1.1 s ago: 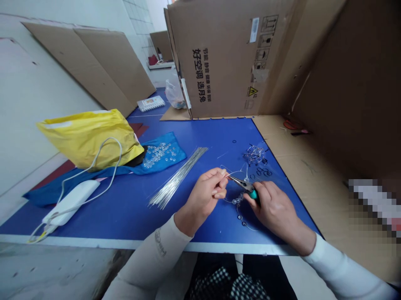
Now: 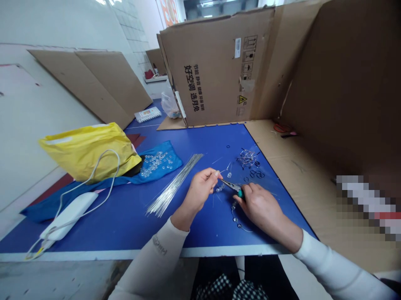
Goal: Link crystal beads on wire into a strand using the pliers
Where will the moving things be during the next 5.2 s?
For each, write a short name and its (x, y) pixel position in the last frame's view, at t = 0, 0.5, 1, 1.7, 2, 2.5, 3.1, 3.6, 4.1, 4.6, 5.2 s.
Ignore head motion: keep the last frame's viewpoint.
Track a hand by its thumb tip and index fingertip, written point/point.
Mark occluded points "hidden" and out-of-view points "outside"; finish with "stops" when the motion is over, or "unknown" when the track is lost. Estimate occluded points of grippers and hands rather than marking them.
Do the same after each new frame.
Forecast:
green-handled needle-nose pliers: (239, 191) (241, 194) (260, 175) (249, 177) (250, 174) (253, 176) (244, 181) (245, 182) (257, 180) (258, 197) (258, 183)
wire strand with clear crystal beads: (219, 187) (222, 190) (229, 192) (228, 197) (229, 197) (227, 197) (224, 203) (226, 198) (226, 193) (224, 186) (228, 197)
left hand: (221, 171)/(222, 179) (218, 169)/(219, 177) (219, 171)/(220, 178) (229, 178)/(232, 182) (230, 179)/(232, 182) (225, 174)/(226, 179) (230, 179)/(231, 183) (229, 178)/(227, 186) (228, 177)/(228, 182) (224, 179)/(228, 183) (225, 174)/(226, 180)
right hand: (235, 195)/(244, 196) (237, 199)/(245, 194) (252, 182)/(249, 180) (242, 184)/(242, 184) (241, 182)/(241, 180) (244, 183)/(243, 182) (238, 188)/(241, 192) (241, 190)/(240, 189) (250, 185)/(249, 182) (252, 202)/(251, 196) (249, 189)/(247, 183)

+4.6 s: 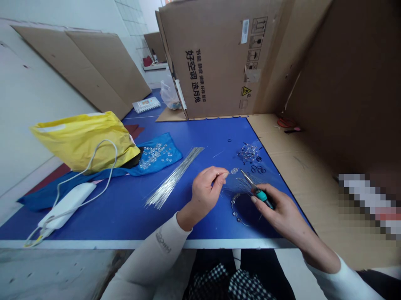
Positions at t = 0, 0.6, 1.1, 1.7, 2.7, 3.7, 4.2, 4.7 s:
green-handled needle-nose pliers: (259, 193) (260, 179) (253, 175) (238, 185) (255, 189) (257, 190) (260, 196) (261, 198)
wire strand with clear crystal beads: (226, 180) (228, 192) (228, 187) (229, 173) (220, 193) (220, 193) (222, 196) (221, 198)
left hand: (225, 173)/(229, 177) (227, 169)/(228, 175) (229, 172)/(229, 173) (228, 176)/(229, 174) (224, 171)/(224, 177) (224, 172)/(227, 178) (227, 176)/(234, 181) (229, 178)/(236, 185)
right hand: (253, 197)/(251, 191) (251, 184)/(248, 178) (247, 181)/(246, 180) (240, 187)/(237, 184) (252, 194)/(254, 184) (252, 195)/(250, 190) (256, 204)/(250, 198) (256, 206)/(252, 203)

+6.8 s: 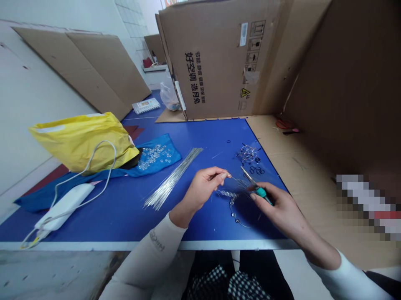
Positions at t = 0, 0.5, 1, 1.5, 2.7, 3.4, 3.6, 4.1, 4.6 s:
green-handled needle-nose pliers: (258, 189) (248, 181) (249, 182) (256, 185) (254, 192) (262, 194) (260, 194) (257, 194) (260, 197)
left hand: (227, 174)/(230, 177) (232, 180)/(230, 180) (231, 180)/(232, 182) (232, 187)/(233, 181) (237, 187)/(231, 177) (234, 189)/(233, 181) (234, 187)/(232, 179) (234, 188)/(231, 179) (231, 193)/(233, 185)
right hand: (252, 195)/(250, 189) (244, 186)/(243, 188) (245, 186)/(243, 186) (249, 191)/(250, 183) (252, 198)/(258, 191) (258, 201)/(259, 192) (255, 201)/(259, 190) (253, 199)/(257, 192) (256, 205)/(259, 198)

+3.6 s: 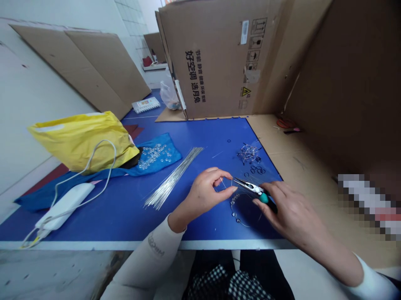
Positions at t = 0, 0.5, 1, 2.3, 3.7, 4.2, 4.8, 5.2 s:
green-handled needle-nose pliers: (261, 194) (258, 193) (261, 197) (263, 192) (254, 186) (246, 179) stops
wire strand with clear crystal beads: (227, 187) (228, 188) (228, 192) (227, 195) (226, 199) (228, 206) (226, 205) (225, 206)
left hand: (235, 187)/(233, 179) (235, 188)/(232, 179) (232, 193)/(234, 185) (223, 175)/(230, 174) (226, 177)/(231, 177) (230, 184)/(235, 183) stops
right hand: (256, 201)/(260, 189) (254, 199)/(258, 192) (257, 204)/(260, 198) (261, 196)/(260, 203) (251, 191)/(255, 184) (242, 186)/(240, 186) stops

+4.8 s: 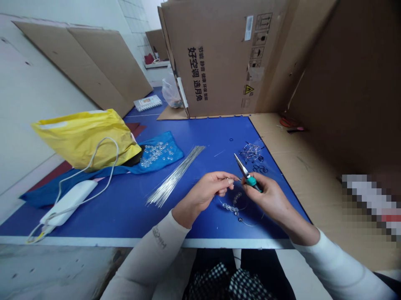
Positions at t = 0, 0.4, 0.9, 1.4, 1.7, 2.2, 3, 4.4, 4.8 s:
green-handled needle-nose pliers: (249, 178) (249, 177) (261, 185) (262, 194) (257, 183) (248, 179) (253, 181) (253, 192) (250, 193)
wire strand with clear crystal beads: (228, 203) (227, 205) (228, 200) (228, 196) (233, 190) (236, 191) (227, 192) (225, 188) (224, 193)
left hand: (234, 181)/(238, 180) (235, 181)/(238, 184) (232, 182)/(234, 183) (233, 181)/(235, 184) (232, 183)/(236, 185) (234, 185)/(239, 185) (229, 174)/(233, 171) (227, 172)/(231, 170) (227, 171)/(225, 168)
right hand: (245, 186)/(244, 187) (245, 185)/(243, 186) (257, 191)/(256, 183) (260, 199)/(257, 191) (251, 188)/(247, 183) (243, 186)/(241, 185) (247, 188)/(246, 182) (250, 198)/(256, 197) (248, 198)/(254, 195)

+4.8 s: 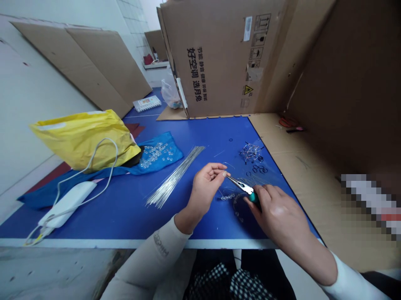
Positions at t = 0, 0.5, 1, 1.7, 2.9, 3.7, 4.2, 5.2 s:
green-handled needle-nose pliers: (251, 193) (245, 192) (239, 191) (292, 173) (305, 179) stops
wire strand with clear crystal beads: (224, 193) (225, 194) (221, 193) (220, 186) (223, 187) (227, 188) (227, 183) (232, 182)
left hand: (227, 172)/(225, 168) (224, 169)/(220, 170) (220, 168)/(217, 168) (218, 164)/(216, 164) (225, 169)/(223, 170) (227, 171)/(228, 167) (226, 173)/(226, 169) (232, 164)/(234, 166)
right hand: (248, 198)/(254, 195) (241, 196)/(246, 191) (234, 195)/(238, 187) (284, 178)/(291, 179) (230, 164)/(223, 163) (235, 162)/(239, 169) (237, 164)/(237, 171) (241, 155)/(238, 161)

